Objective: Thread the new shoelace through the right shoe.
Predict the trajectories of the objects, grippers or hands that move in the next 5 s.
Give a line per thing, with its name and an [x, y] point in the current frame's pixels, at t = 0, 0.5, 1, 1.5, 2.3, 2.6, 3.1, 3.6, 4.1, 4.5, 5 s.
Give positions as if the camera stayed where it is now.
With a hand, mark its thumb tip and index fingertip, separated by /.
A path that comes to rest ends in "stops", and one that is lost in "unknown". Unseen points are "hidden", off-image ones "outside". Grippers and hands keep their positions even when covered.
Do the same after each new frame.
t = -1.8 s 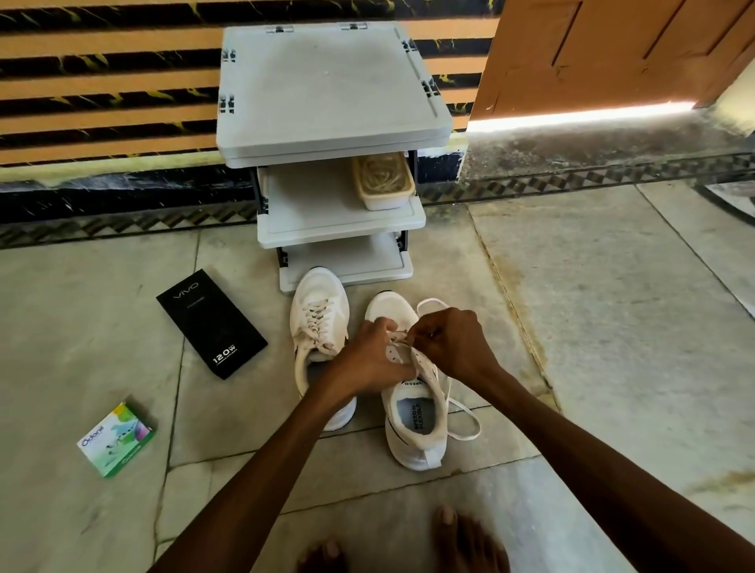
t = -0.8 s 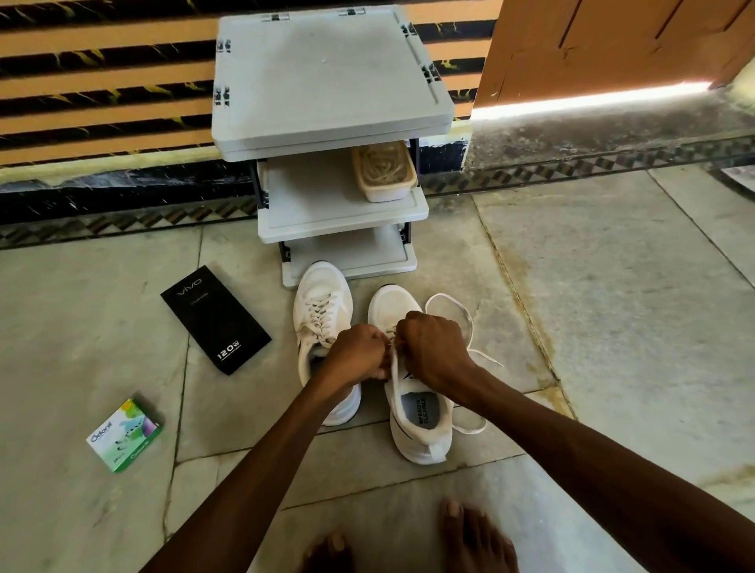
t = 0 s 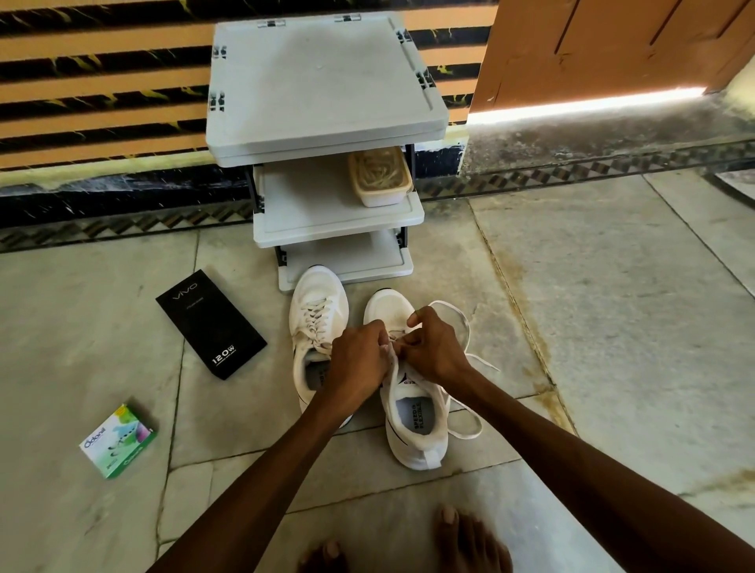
white shoelace: [398, 338] [393, 341] [398, 341] [402, 340] [399, 329] [398, 340] [407, 339] [407, 343] [404, 343] [422, 346] [433, 351]
left hand: [383, 339]/[385, 341] [349, 315]/[353, 297] [396, 317]/[399, 317] [385, 340]/[390, 355] [366, 279]/[376, 285] [388, 332]/[392, 336] [407, 347]/[408, 352] [402, 344]/[401, 345] [406, 351]/[405, 353] [408, 364]/[409, 364] [410, 320]/[425, 310]
right hand: [398, 348]/[409, 325] [394, 360]/[405, 358] [398, 363]/[403, 365] [396, 361]/[397, 359] [407, 359]/[415, 344] [412, 366]/[416, 354] [438, 366]/[421, 362] [433, 362]/[420, 358] [427, 358]/[421, 360] [456, 311]/[446, 311] [453, 327]/[442, 327]

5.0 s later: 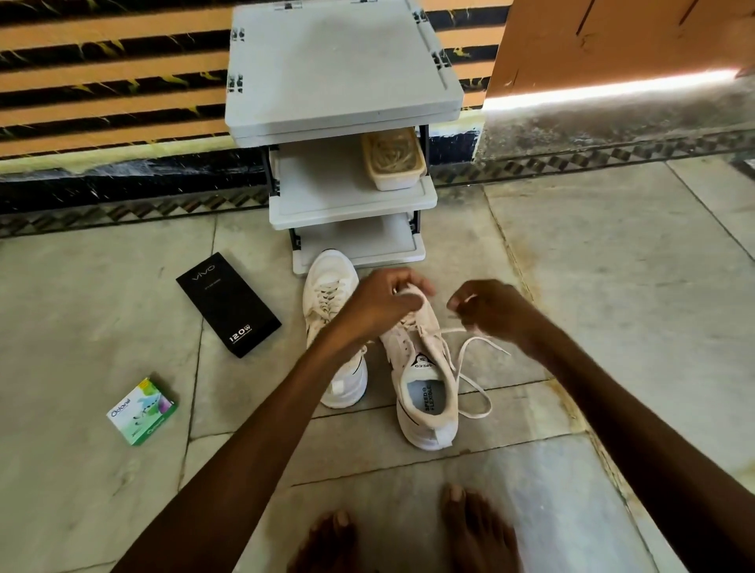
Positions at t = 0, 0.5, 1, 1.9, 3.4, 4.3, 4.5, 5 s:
white shoelace: [444, 332] [437, 336] [430, 318] [463, 359] [448, 303] [412, 318] [407, 318] [408, 325]
left hand: [422, 300]/[437, 291] [423, 342]/[401, 266] [424, 346]/[402, 287] [416, 334]/[408, 315] [405, 230]/[407, 233] [394, 315]/[406, 282] [398, 308]/[404, 274] [405, 353]/[395, 328]
right hand: [464, 309]/[453, 309] [429, 335]/[435, 336] [453, 280]/[440, 280] [479, 331]/[470, 331] [472, 360]/[466, 361] [412, 317]/[409, 309] [404, 316]/[405, 316] [417, 336]/[415, 336]

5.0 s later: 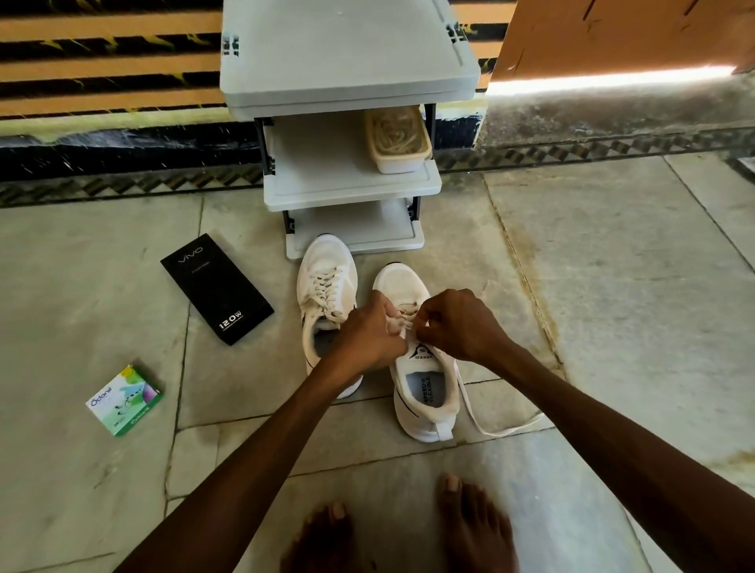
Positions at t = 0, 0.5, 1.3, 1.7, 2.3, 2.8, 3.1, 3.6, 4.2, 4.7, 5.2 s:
white shoelace: [409, 315] [405, 316] [406, 315] [404, 315] [408, 314] [407, 319] [410, 305] [408, 309] [418, 318] [431, 326] [426, 321]
left hand: [406, 344]/[396, 318] [389, 348]/[390, 314] [405, 321]/[406, 315] [365, 265]/[372, 245] [392, 310]/[408, 295] [392, 333]/[395, 320] [394, 266]/[410, 260] [383, 260]/[381, 233] [411, 308]/[416, 290] [419, 326]/[417, 301] [423, 326]/[377, 281]
right hand: [418, 326]/[416, 327] [412, 326]/[413, 328] [413, 311]/[419, 331] [407, 341]/[413, 335] [407, 337]/[412, 336] [407, 338]/[413, 339] [407, 339]/[411, 337] [422, 365]/[427, 338] [427, 334]/[433, 335] [445, 342]/[441, 340] [446, 326]/[434, 332]

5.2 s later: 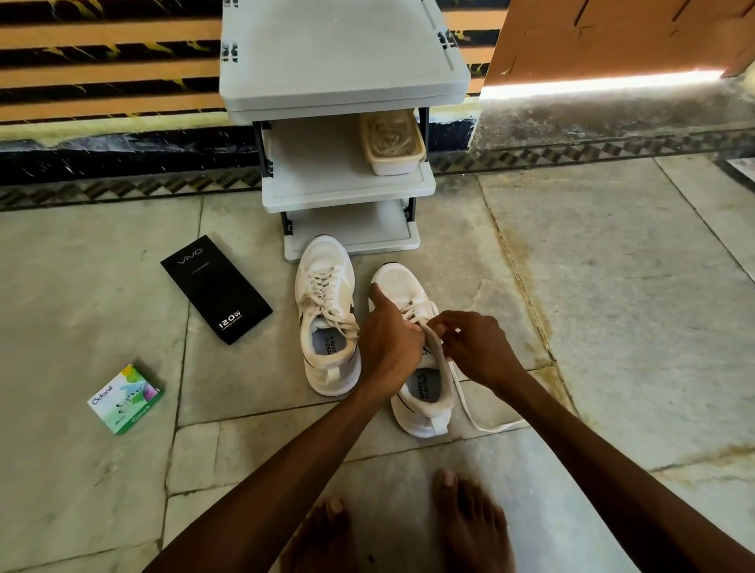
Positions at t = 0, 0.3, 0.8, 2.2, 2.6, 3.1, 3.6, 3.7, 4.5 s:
white shoelace: [421, 319] [417, 317] [420, 316] [428, 326] [448, 279] [459, 339] [443, 339] [444, 338] [449, 268]
left hand: [417, 324]/[373, 280] [417, 335]/[373, 287] [428, 346]/[391, 290] [428, 352]/[426, 292] [423, 360]/[421, 303] [409, 353]/[414, 305] [407, 353]/[411, 304] [407, 353]/[413, 306] [448, 276]/[444, 266]
right hand: [440, 324]/[428, 330] [430, 335]/[424, 337] [445, 332]/[435, 328] [431, 324]/[438, 328] [474, 222]/[475, 244] [464, 340]/[466, 340] [429, 322]/[426, 325] [426, 327]/[429, 324] [482, 215]/[473, 201]

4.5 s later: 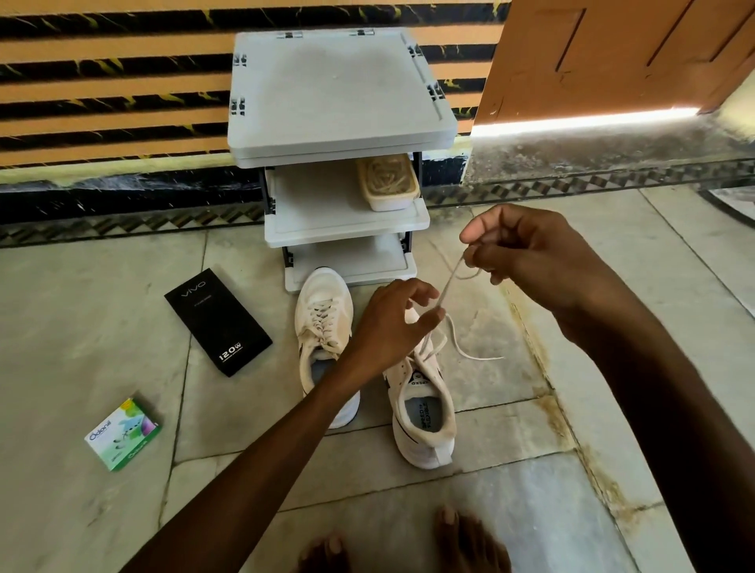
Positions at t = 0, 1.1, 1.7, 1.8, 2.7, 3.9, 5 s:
white shoelace: [442, 301] [424, 320] [422, 326] [417, 328] [411, 347] [406, 342] [400, 350]
left hand: [443, 308]/[438, 299] [415, 315]/[413, 331] [398, 326]/[403, 323] [391, 323]/[399, 319] [419, 379]/[405, 368] [390, 368]/[397, 368] [362, 258]/[363, 253]
right hand: [471, 253]/[462, 240] [454, 302]/[436, 314] [454, 310]/[435, 318] [452, 306]/[461, 315] [419, 357]/[414, 356] [408, 368]/[406, 372] [405, 377]/[423, 400]

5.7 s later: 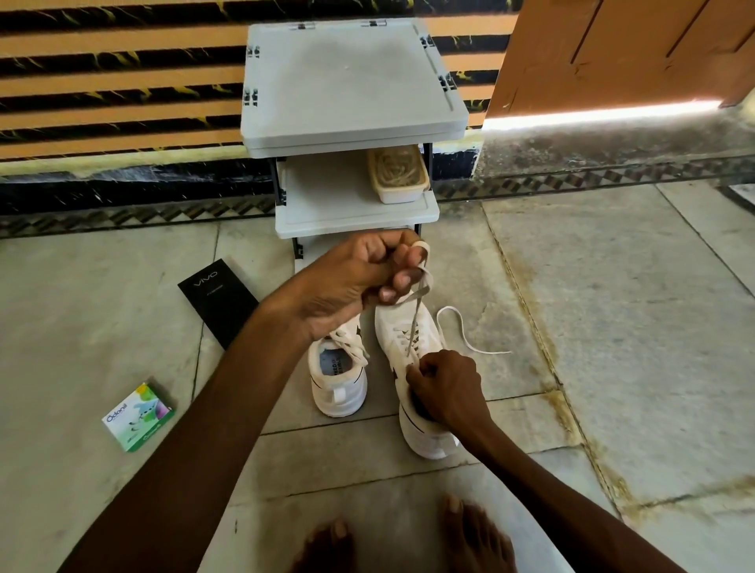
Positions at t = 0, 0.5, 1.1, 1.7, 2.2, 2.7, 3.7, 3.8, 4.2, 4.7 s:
white shoelace: [415, 321] [413, 336] [438, 351] [439, 351] [431, 344] [466, 330] [457, 335] [464, 337] [462, 347] [453, 349]
left hand: [417, 268]/[418, 272] [386, 301]/[395, 305] [425, 348]/[421, 323] [429, 350]/[411, 319] [434, 359]/[398, 333] [435, 378]/[419, 320] [418, 369]/[417, 338] [419, 369]/[416, 340] [422, 371]/[414, 349] [419, 371]/[413, 351]
right hand: [412, 365]/[430, 390] [422, 380]/[436, 360] [443, 366]/[445, 363] [443, 359]/[439, 356] [435, 353]/[440, 356] [522, 242]/[536, 234] [488, 281]/[510, 302] [482, 313]/[503, 324] [499, 356]/[495, 349] [474, 332]/[473, 328]

